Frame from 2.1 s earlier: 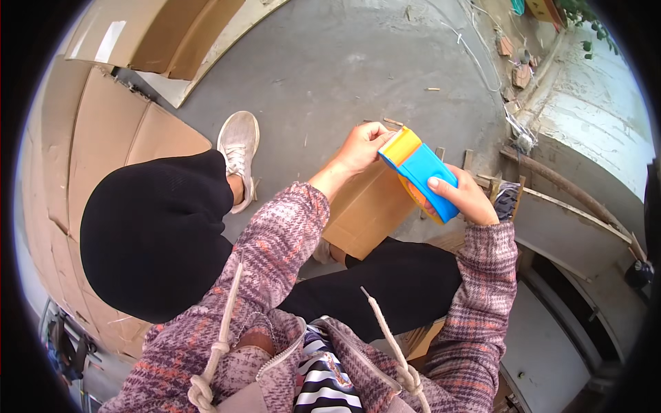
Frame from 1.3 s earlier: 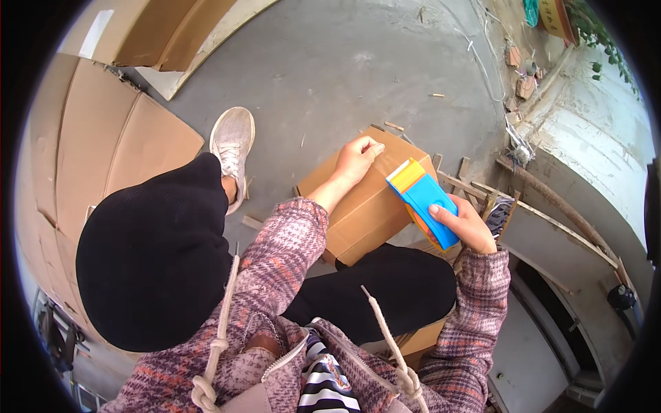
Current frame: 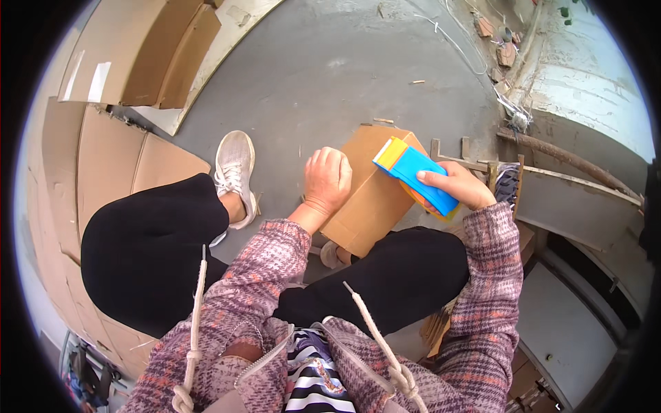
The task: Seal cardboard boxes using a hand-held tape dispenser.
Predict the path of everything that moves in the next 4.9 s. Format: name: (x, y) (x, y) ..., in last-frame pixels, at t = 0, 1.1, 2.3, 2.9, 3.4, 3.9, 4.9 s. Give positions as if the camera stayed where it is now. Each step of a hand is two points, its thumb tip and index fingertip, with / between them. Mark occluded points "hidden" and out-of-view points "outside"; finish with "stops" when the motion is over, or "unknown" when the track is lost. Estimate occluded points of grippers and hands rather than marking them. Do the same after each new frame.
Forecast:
blue and orange tape dispenser: (417, 177) (414, 175) (433, 207) (425, 204) (421, 206) (408, 198) (499, 202)
small brown cardboard box: (370, 194) (371, 195) (383, 195) stops
left hand: (353, 167)/(347, 160) (364, 235)/(393, 216) (378, 217)/(401, 170) (375, 210)/(400, 168) (375, 212)/(400, 169) (374, 214)/(401, 171) (378, 207)/(404, 168)
right hand: (419, 174)/(421, 184) (405, 162)/(401, 162) (430, 204)/(426, 210) (426, 202)/(416, 198) (425, 206)/(415, 203) (404, 193)/(405, 195) (493, 190)/(495, 200)

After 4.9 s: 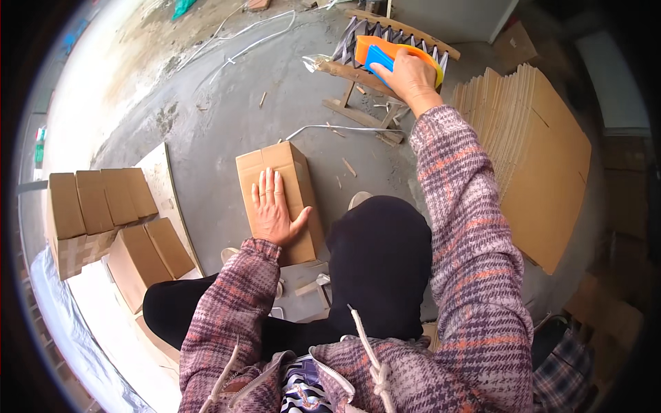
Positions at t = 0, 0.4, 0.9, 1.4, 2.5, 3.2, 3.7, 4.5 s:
blue and orange tape dispenser: (393, 60) (395, 62) (397, 62) (397, 62) (382, 62) (373, 52) (302, 168) (275, 194)
small brown cardboard box: (279, 203) (279, 202) (278, 204) (281, 205) (254, 199) stops
left hand: (307, 208)/(276, 171) (306, 206)/(276, 170) (269, 185)/(234, 170) (264, 183)/(259, 179) (285, 197)/(254, 178) (321, 242)/(315, 208) outside outside
right hand: (370, 65)/(398, 62) (379, 79)/(400, 67) (279, 97)/(288, 82) (301, 135)/(287, 140) (375, 30)/(405, 31) (378, 55)/(392, 55) (329, 150)/(329, 144) (299, 212)/(308, 178)

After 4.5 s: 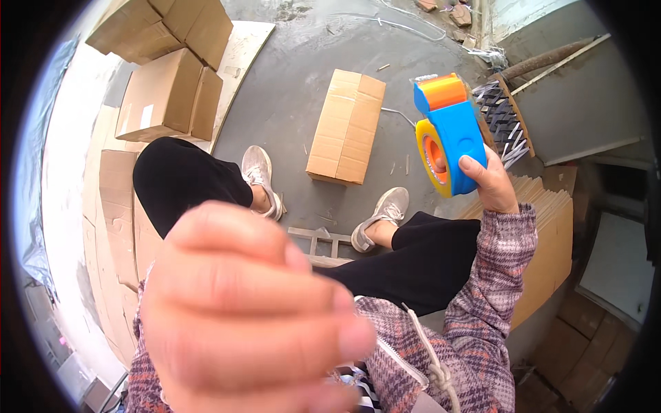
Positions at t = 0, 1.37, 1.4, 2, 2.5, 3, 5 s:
blue and orange tape dispenser: (450, 134) (343, 137) (342, 138) (338, 139) (340, 138) (341, 133) (426, 167)
left hand: (318, 370)/(351, 362) (290, 125)/(291, 133) (292, 126)/(293, 134) (316, 139)/(318, 143) (320, 152)/(317, 156) (329, 134)/(318, 134) (355, 152)/(358, 124)
right hand: (465, 156)/(449, 144) (378, 147)/(390, 158) (378, 147)/(390, 158) (364, 144)/(387, 155) (365, 146)/(388, 155) (358, 143)/(384, 154) (414, 178)/(414, 178)

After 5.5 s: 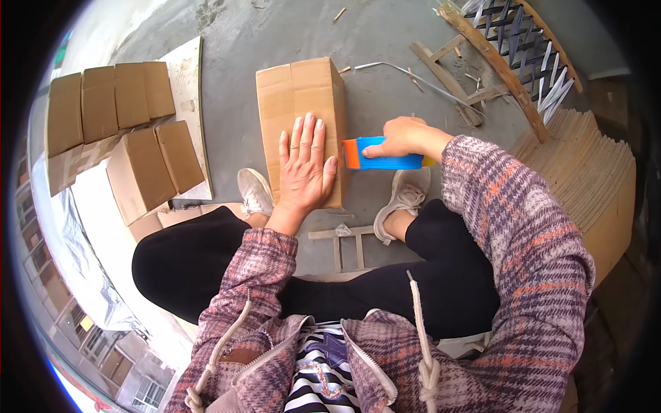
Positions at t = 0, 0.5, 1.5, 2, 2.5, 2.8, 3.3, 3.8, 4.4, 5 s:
blue and orange tape dispenser: (384, 154) (418, 75) (486, 64) (486, 64) (486, 64) (507, 49) (132, 302) (140, 262) (164, 238) (180, 214)
small brown cardboard box: (302, 134) (301, 135) (319, 128) (296, 137) (300, 137) (303, 134) (312, 134) stops
right hand: (366, 155)/(395, 147) (455, 52)/(487, 65) (357, 113)/(341, 116) (283, 102)/(299, 105) outside (513, 57)/(534, 63) (439, 129)/(428, 71) (276, 177)/(314, 141) (262, 161)/(301, 131) (265, 155)/(303, 127)

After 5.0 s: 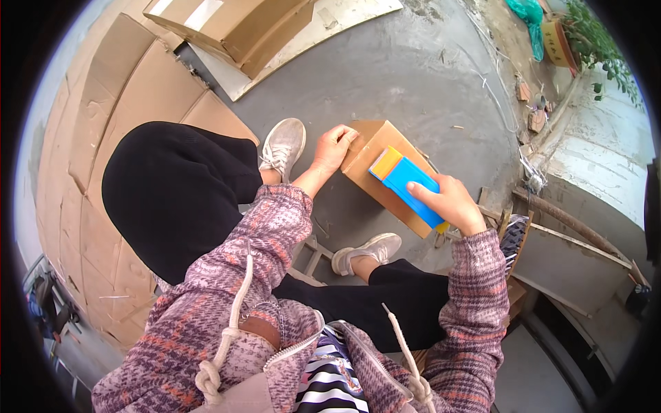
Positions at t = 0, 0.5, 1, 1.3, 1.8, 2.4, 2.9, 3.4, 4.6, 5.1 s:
blue and orange tape dispenser: (409, 187) (408, 190) (413, 188) (418, 192) (452, 226) (448, 227) (460, 241) (451, 238) (431, 221) (502, 250)
small brown cardboard box: (390, 176) (392, 176) (390, 176) (396, 179) (398, 177) (392, 174) (397, 178) (396, 180) (422, 190) (415, 185)
left hand: (355, 133)/(355, 135) (367, 126)/(357, 113) (367, 115)/(359, 115) (389, 132)/(371, 116) (388, 130)/(367, 112) (418, 179)/(429, 153) (413, 174)/(427, 149) (429, 200)/(443, 175) (432, 199)/(444, 175) (438, 196)/(453, 175)
right hand: (411, 186)/(426, 190) (411, 181)/(424, 187) (410, 182)/(422, 188) (407, 182)/(414, 186) (445, 219)/(447, 224) (438, 218)/(446, 222) (456, 239)/(456, 237) (452, 237)/(450, 233) (433, 218)/(435, 217) (509, 258)/(501, 260)

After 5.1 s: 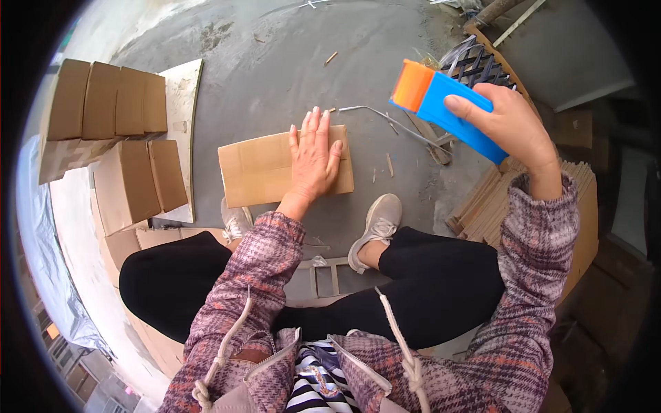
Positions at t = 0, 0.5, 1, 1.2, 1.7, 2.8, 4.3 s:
blue and orange tape dispenser: (448, 109) (492, 93) stops
small brown cardboard box: (285, 166) (289, 163) (293, 165) (296, 165) (283, 153) (93, 221) (93, 221)
left hand: (336, 141)/(323, 111) (237, 153)/(219, 155) (235, 152)/(237, 155) (222, 157)/(243, 157) (197, 138)/(216, 149) (82, 244)/(72, 245) unknown
right hand: (458, 109)/(475, 118) (359, 96)/(360, 66) (352, 117)/(367, 104) (363, 120)/(353, 116) (349, 113)/(330, 122) (117, 344)/(110, 337) unknown

